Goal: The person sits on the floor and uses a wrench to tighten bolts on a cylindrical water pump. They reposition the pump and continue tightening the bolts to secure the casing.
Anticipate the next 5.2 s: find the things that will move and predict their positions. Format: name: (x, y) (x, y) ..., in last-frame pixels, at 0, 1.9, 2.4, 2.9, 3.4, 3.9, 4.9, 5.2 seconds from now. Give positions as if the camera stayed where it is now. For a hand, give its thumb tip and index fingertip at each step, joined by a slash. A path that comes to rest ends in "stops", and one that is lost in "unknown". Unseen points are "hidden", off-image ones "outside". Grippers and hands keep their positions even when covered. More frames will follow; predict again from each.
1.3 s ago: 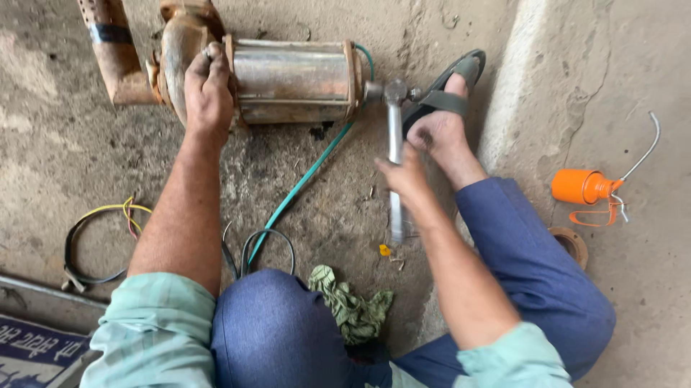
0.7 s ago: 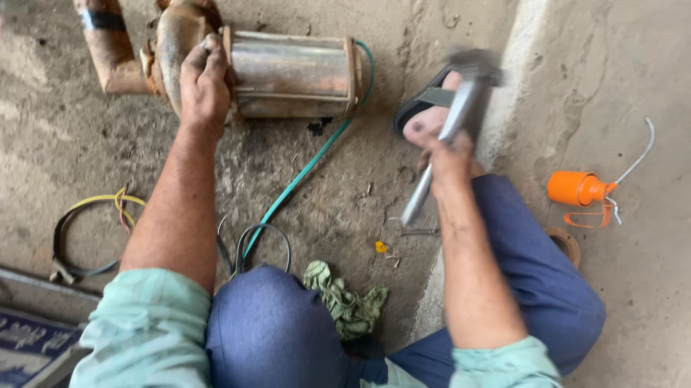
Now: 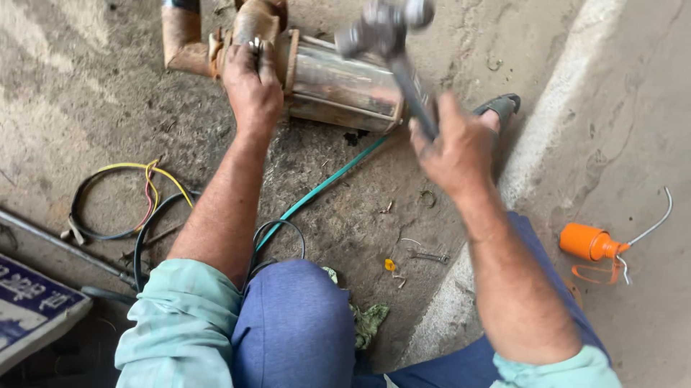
ball-peen hammer: (402, 73) (361, 257) (367, 279) stops
silver open-end wrench: (430, 257) (430, 257) (430, 257) (420, 244) (411, 231) (427, 149) (414, 120) (434, 101)
slim steel ring wrench: (256, 45) hidden hidden (263, 72) (269, 53) (267, 53) (279, 65) (287, 62)
right hand: (414, 119)/(433, 119) (364, 285)/(378, 279) (428, 262)/(426, 254) (412, 254)/(420, 249) (408, 224)/(411, 226) (431, 153)/(432, 150) (446, 62)/(431, 70) (457, 30)/(442, 44)

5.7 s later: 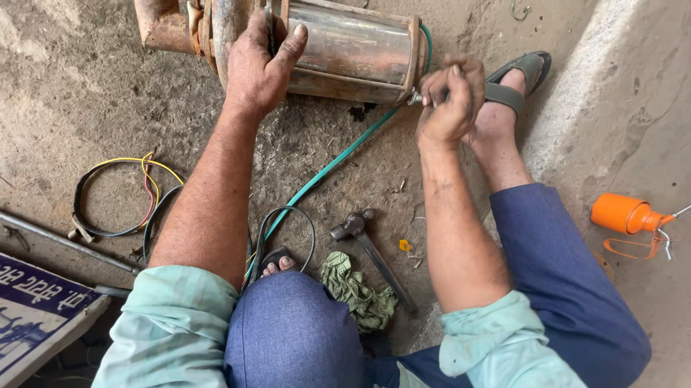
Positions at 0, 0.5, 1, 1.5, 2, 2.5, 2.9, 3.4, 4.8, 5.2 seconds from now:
silver open-end wrench: (422, 98) (423, 92) (424, 86) (443, 65) (424, 97) (424, 75) (431, 88) (420, 98) (432, 108) (429, 100)
slim steel ring wrench: (269, 24) (271, 36) (272, 41) (272, 45) (273, 49) (273, 41) (273, 34) (271, 39) (271, 30) (272, 29)
left hand: (304, 33)/(281, 44) (308, 35)/(285, 38) (301, 57)/(284, 41) (304, 66)/(284, 39) (302, 68)/(282, 42) (299, 64)/(281, 43) (305, 75)/(282, 47) (282, 69)/(280, 44) (279, 77)/(283, 48) (282, 77)/(285, 46)
right hand: (458, 66)/(448, 58) (458, 62)/(448, 52) (449, 20)/(439, 30) outside/(471, 16) (457, 65)/(444, 53) outside/(429, 5) (468, 36)/(448, 32) (450, 53)/(433, 53) (481, 74)/(453, 79) (473, 74)/(447, 82)

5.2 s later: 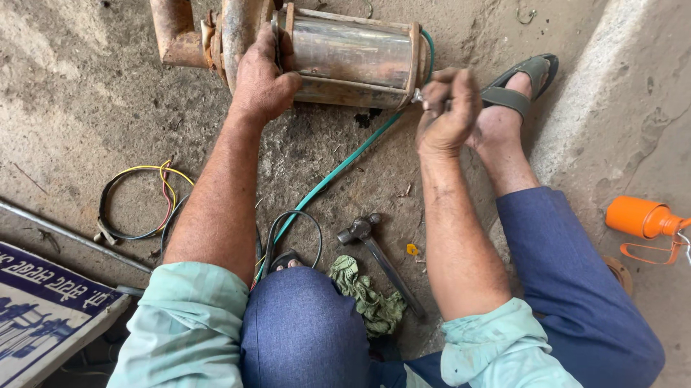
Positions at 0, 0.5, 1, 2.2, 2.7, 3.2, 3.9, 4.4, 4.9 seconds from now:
rusty steel cylindrical water pump: (307, 54) (305, 52) (306, 55) (309, 51) (302, 56) (305, 59) (301, 142) (290, 127) (283, 129)
silver open-end wrench: (422, 98) (421, 91) (426, 86) (425, 78) hidden hidden hidden hidden hidden
slim steel ring wrench: (275, 38) (275, 30) hidden (279, 22) hidden hidden hidden hidden (223, 184)
teal power cable: (336, 171) (336, 171) (336, 171) (336, 171) (336, 171) (380, 185) (435, 229) (429, 235) (459, 253)
left hand: (285, 81)/(288, 53) (284, 71)/(285, 43) (290, 70)/(286, 50) (303, 41)/(288, 36) outside (263, 16)/(223, 10) (285, 191)/(232, 180) (279, 174)/(220, 157) (250, 176)/(198, 176)
right hand: (466, 73)/(442, 81) (455, 45)/(439, 49) (462, 33)/(447, 36) (442, 13)/(433, 27) (360, 157)/(374, 118) (383, 167)/(398, 166) (406, 241)/(418, 234) (399, 232)/(410, 222) (405, 221)/(422, 218)

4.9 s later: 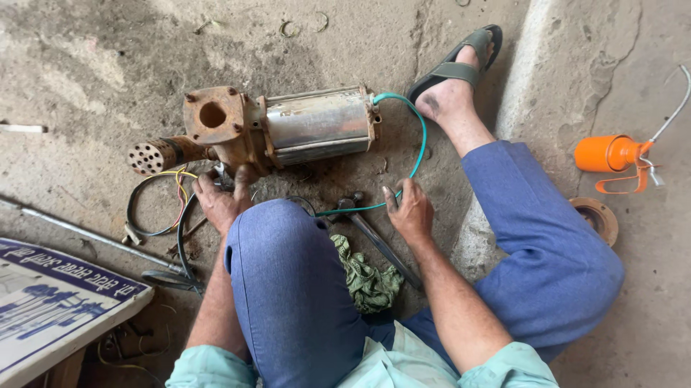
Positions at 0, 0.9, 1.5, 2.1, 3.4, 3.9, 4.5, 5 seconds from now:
silver open-end wrench: hidden hidden (402, 178) (387, 165) (382, 153) (380, 161) (378, 155) (378, 137)
slim steel ring wrench: (221, 177) (238, 159) (240, 155) (239, 140) (238, 141) (236, 141) (235, 140) (263, 170)
teal power cable: (406, 185) (372, 172) stops
left hand: (244, 167)/(201, 172) (248, 153)/(244, 151) (249, 144)/(248, 146) (253, 135)/(249, 151) (252, 139)/(252, 155) (250, 137)/(250, 146) (251, 137)/(251, 148) (276, 189)/(273, 175)
right hand: (384, 191)/(400, 186) (405, 222)/(404, 219) (410, 187)/(415, 181) (388, 180)/(394, 172) (382, 167)/(389, 160) (380, 175)/(386, 168) (376, 172)/(384, 164) (384, 145)/(389, 144)

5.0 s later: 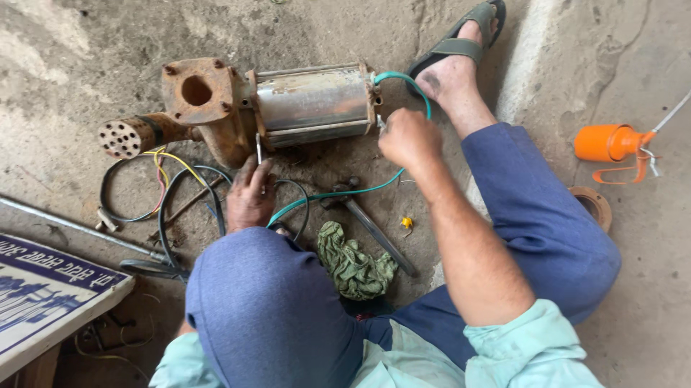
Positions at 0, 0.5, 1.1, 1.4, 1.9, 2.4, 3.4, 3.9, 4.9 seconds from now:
slim steel ring wrench: (259, 157) (250, 162) (227, 123) (236, 132) (260, 153) (256, 152) hidden hidden (215, 141)
left hand: (273, 177)/(270, 163) (265, 178)/(258, 169) (243, 116)/(241, 123) (244, 125)/(245, 129) (274, 179)/(272, 158) (272, 183)/(265, 165) (245, 150)/(245, 118) (244, 148)/(250, 128) (226, 125)/(228, 125)
right hand: (389, 133)/(394, 133) (384, 114)/(388, 109) (372, 146)/(381, 146) (369, 151)/(376, 146) (377, 102)/(382, 95) (374, 135)/(383, 137) (369, 135)/(375, 135) (373, 134)/(380, 128) (376, 154)/(380, 148)

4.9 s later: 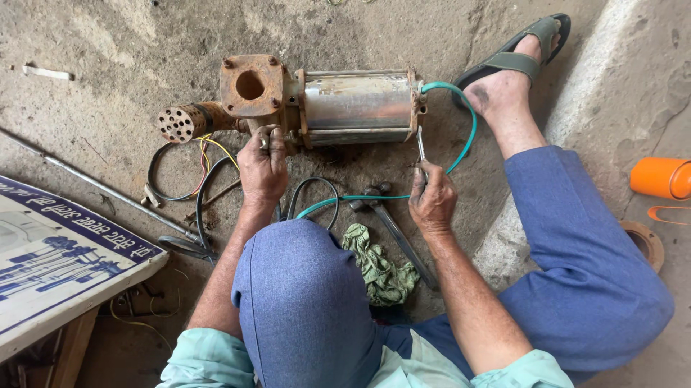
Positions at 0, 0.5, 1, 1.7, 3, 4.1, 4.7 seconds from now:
silver open-end wrench: (421, 150) (417, 152) (415, 150) (417, 151) (420, 116) (419, 155) (414, 151)
slim steel ring wrench: (265, 143) (272, 121) (282, 116) (271, 133) (298, 156) (255, 157) (271, 136)
left hand: (277, 129)/(278, 128) (289, 113)/(285, 124) (294, 110)/(289, 117) (284, 125)/(283, 136) (305, 172)/(305, 152) (274, 148)/(280, 136) (288, 131)/(289, 129)
right hand: (418, 170)/(423, 165) (411, 169)/(422, 160) (408, 162)/(418, 158) (411, 167)/(421, 161) (428, 82)/(429, 72) (417, 173)/(425, 161) (407, 167)/(417, 165)

